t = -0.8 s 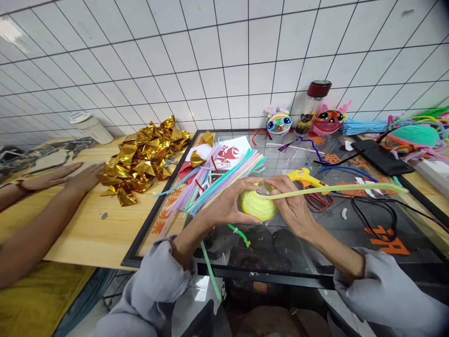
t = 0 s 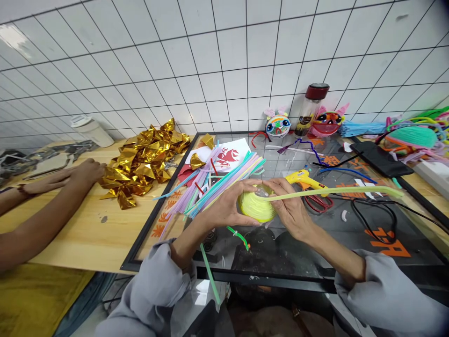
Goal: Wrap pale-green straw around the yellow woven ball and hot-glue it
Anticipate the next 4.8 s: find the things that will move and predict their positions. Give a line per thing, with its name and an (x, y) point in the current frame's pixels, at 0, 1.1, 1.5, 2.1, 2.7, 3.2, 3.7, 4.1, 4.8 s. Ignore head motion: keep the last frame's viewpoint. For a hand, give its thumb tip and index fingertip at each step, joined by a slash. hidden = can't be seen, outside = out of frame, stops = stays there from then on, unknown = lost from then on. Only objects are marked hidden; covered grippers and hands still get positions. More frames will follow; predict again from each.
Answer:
pale-green fuzzy straw: (333, 190) (332, 189) (332, 190) (335, 193) (335, 194) (341, 208) (341, 206) (334, 251) (345, 226)

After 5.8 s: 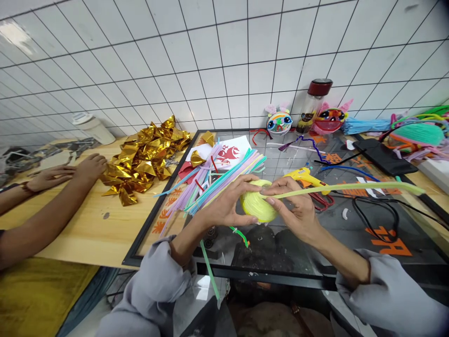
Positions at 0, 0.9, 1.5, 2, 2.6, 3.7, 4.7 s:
pale-green fuzzy straw: (344, 186) (326, 191) (286, 161) (314, 205) (332, 173) (328, 175) (308, 150)
yellow hot glue gun: (304, 176) (304, 176) (300, 176) (311, 177) (311, 177) (311, 177) (304, 166)
left hand: (258, 223)/(265, 190) (269, 208)/(260, 186) (261, 203)/(257, 180) (264, 208)/(266, 184) (267, 217)/(269, 186) (264, 210)/(265, 182) (265, 202)/(262, 177)
right hand: (269, 198)/(261, 197) (265, 203)/(255, 195) (294, 182)/(308, 181) (275, 199)/(273, 167) (288, 179)/(279, 183) (291, 177)/(289, 167) (301, 175)/(307, 166)

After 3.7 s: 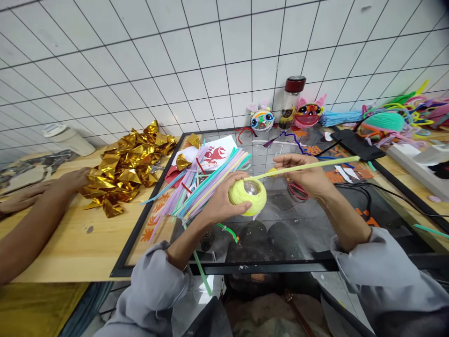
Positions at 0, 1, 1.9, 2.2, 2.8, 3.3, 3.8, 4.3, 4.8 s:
pale-green fuzzy straw: (306, 166) (287, 144) (290, 144) (291, 145) (296, 150) (300, 154) (292, 147) (302, 157) (297, 151)
yellow hot glue gun: (284, 169) (282, 159) (275, 160) stops
right hand: (273, 171)/(272, 162) (285, 169)/(289, 160) (277, 168)/(284, 163) (277, 168)/(283, 164) (278, 170)/(282, 166) (282, 170)/(283, 168) (281, 169)/(282, 165) (280, 171)/(282, 172) (279, 170)/(282, 164)

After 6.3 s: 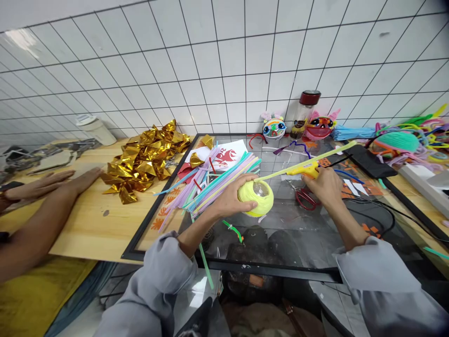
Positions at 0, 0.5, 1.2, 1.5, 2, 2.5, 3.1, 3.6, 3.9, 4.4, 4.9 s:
pale-green fuzzy straw: (307, 162) (312, 166) (324, 179) (320, 169) (304, 195) (301, 198) stops
left hand: (258, 206)/(259, 180) (260, 207)/(261, 181) (261, 210)/(263, 184) (262, 210)/(263, 183) (261, 210)/(263, 184) (260, 211)/(263, 185) (258, 211)/(262, 185) (258, 211)/(262, 185) (257, 194)/(263, 185) stops
right hand: (303, 176)/(311, 174) (284, 175)/(291, 163) (274, 185)/(275, 185) (268, 212)/(276, 228) (278, 190)/(272, 190) (275, 197)/(265, 198) (271, 200)/(264, 205) (269, 202)/(261, 204) stops

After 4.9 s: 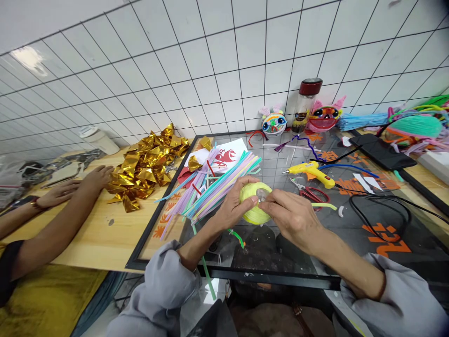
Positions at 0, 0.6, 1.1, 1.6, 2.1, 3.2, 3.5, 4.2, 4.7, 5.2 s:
pale-green fuzzy straw: (300, 200) (300, 201) (300, 200) (302, 200) (300, 198) (295, 196) (295, 196) stops
left hand: (257, 197)/(257, 183) (258, 198)/(257, 192) (257, 198)/(256, 191) (256, 197)/(256, 194) (255, 196)/(256, 193) (253, 195)/(252, 192) (250, 191)/(253, 190) (249, 192)/(253, 190) (252, 196)/(257, 188) (257, 202)/(259, 188)
right hand: (268, 206)/(261, 209) (269, 206)/(260, 210) (269, 206)/(260, 208) (272, 203)/(264, 206) (280, 200)/(266, 205) (276, 199)/(263, 204) (272, 202)/(259, 207) (273, 203)/(259, 206) stops

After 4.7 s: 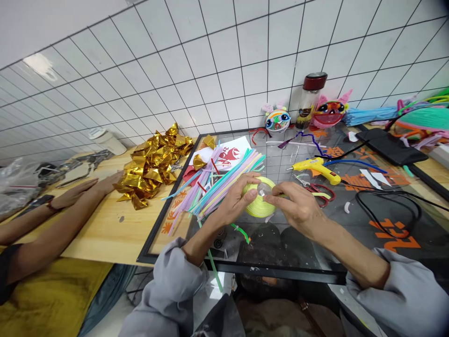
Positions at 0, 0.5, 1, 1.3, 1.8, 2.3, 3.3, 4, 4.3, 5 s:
pale-green fuzzy straw: (300, 192) (297, 193) (279, 192) (275, 191) (273, 190) (268, 188) (269, 187) (268, 186) (268, 185) hidden
left hand: (257, 192)/(262, 185) (261, 198)/(263, 185) (260, 198)/(261, 185) (259, 197)/(262, 184) (258, 195)/(264, 183) (252, 187)/(262, 179) (263, 209)/(266, 180) (261, 200)/(268, 180) (261, 200)/(270, 180) (263, 198)/(265, 169)
right hand: (278, 199)/(264, 201) (277, 202)/(259, 204) (285, 191)/(274, 197) (286, 192)/(268, 199) (283, 192)/(267, 200) (275, 193)/(261, 200) (275, 197)/(261, 204) (274, 199)/(257, 205) (274, 199)/(259, 202) (262, 201)/(252, 188)

